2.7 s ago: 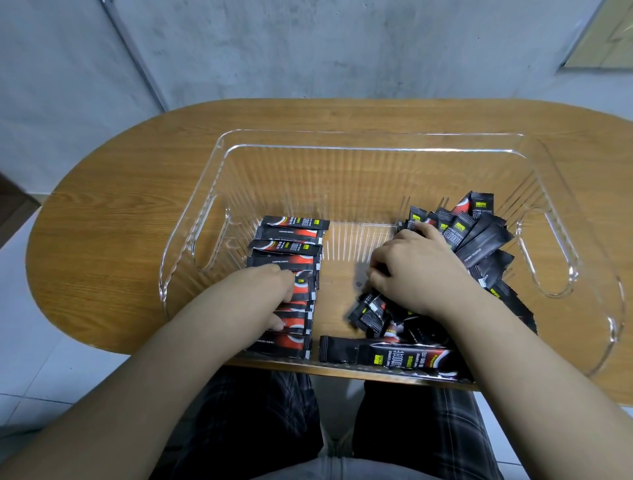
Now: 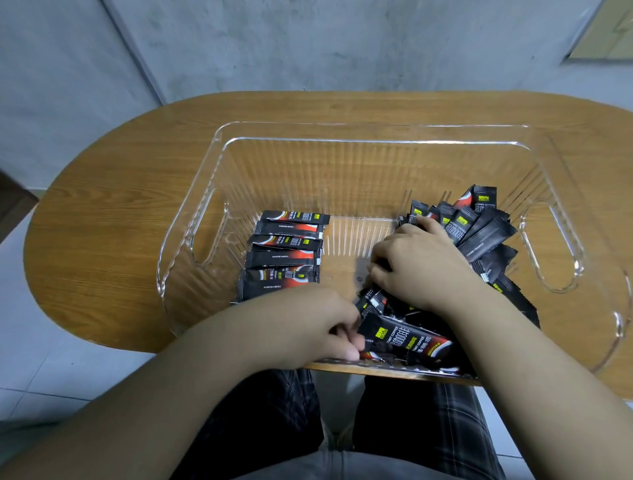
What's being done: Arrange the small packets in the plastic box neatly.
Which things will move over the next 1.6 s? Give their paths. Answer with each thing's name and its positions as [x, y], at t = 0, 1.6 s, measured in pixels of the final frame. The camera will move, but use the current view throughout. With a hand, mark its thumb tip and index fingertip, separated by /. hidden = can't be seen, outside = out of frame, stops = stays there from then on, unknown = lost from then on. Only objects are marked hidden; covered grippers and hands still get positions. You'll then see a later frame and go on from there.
black and red coffee sachet: [370, 355] [287, 325]
left hand: [359, 352]/[342, 350] [314, 317]/[313, 308]

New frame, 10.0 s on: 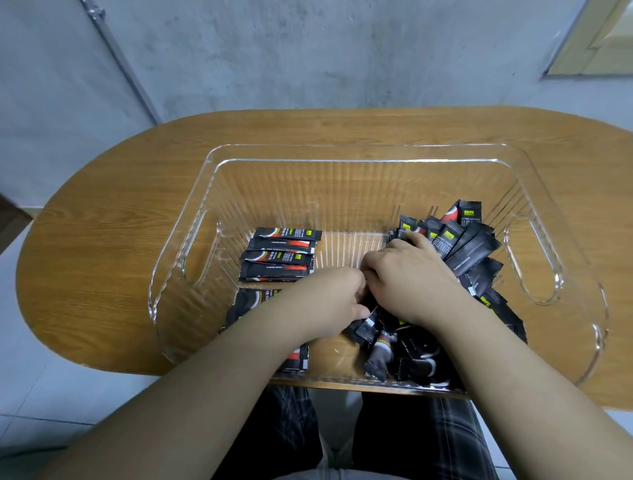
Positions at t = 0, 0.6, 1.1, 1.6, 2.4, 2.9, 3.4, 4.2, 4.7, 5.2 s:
black coffee sachet with cup picture: [368, 311] [334, 296] [292, 282] [286, 294] stops
left hand: [363, 308]/[355, 302] [306, 290]/[324, 300] [255, 271]/[268, 273] [268, 272]/[278, 261] unknown

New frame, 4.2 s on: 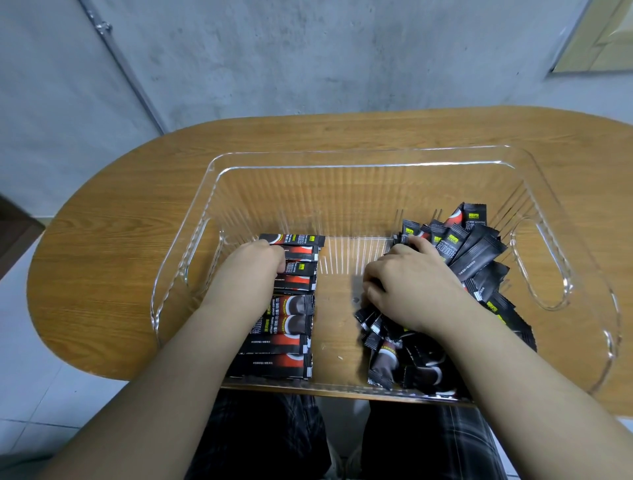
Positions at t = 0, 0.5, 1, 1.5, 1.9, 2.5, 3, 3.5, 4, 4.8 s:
black coffee sachet with cup picture: hidden hidden hidden hidden hidden hidden hidden [410, 229] [410, 229] [332, 220]

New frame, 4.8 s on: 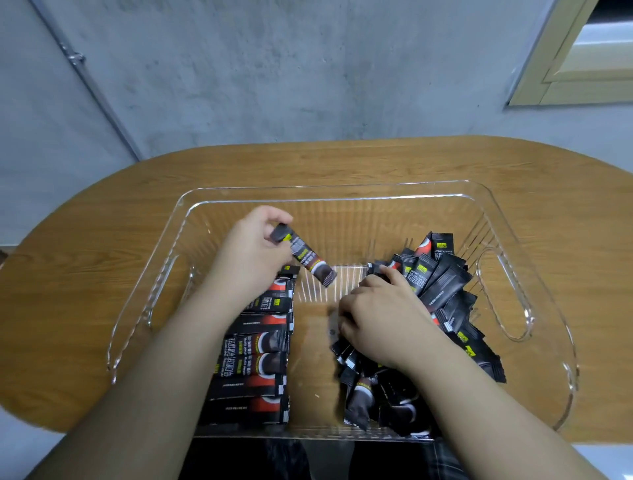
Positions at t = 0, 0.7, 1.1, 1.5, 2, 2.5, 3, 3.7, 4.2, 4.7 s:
black coffee sachet with cup picture: [304, 254] [271, 289] [275, 287] [257, 287] stops
black and red coffee sachet: hidden hidden hidden hidden hidden [344, 332] [310, 305] [263, 310] [245, 322] [245, 322]
left hand: [286, 244]/[295, 220] [243, 283]/[244, 267] [259, 278]/[267, 268] [339, 354]/[340, 345] [335, 344]/[323, 343] [338, 348]/[330, 345] [287, 285]/[295, 282] [256, 314]/[260, 288] [340, 354]/[333, 349] [315, 328]/[319, 332]
right hand: [335, 310]/[342, 307] [336, 308]/[340, 311] [335, 308]/[341, 312] [338, 302]/[340, 304] [339, 297]/[338, 296] [345, 296]/[337, 296] [342, 294]/[342, 300] [337, 285]/[345, 290] [349, 295]/[341, 285] [346, 295]/[336, 288]

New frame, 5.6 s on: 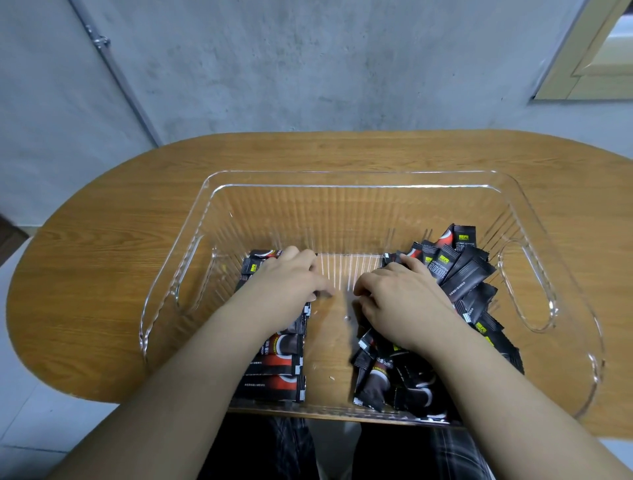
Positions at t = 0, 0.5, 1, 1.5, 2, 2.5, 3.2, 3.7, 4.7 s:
black and red coffee sachet: [308, 307] [267, 289] stops
black and red coffee sachet: hidden [365, 342] [370, 342] [340, 308] [330, 288] [339, 277] [302, 256] [301, 255] [284, 252]
left hand: [310, 288]/[341, 282] [361, 327]/[353, 327] [377, 345]/[371, 336] [319, 292]/[323, 300] [320, 282]/[324, 269] [332, 282]/[327, 270] [283, 249]/[297, 239] [269, 261]/[286, 260] [401, 245]/[415, 234]
right hand: [355, 288]/[352, 284] [358, 285]/[351, 281] [363, 286]/[351, 281] [361, 277]/[364, 288] [360, 268]/[366, 280] [364, 260]/[370, 272] [355, 265]/[362, 272] [354, 265]/[360, 271] [360, 301]/[358, 307]

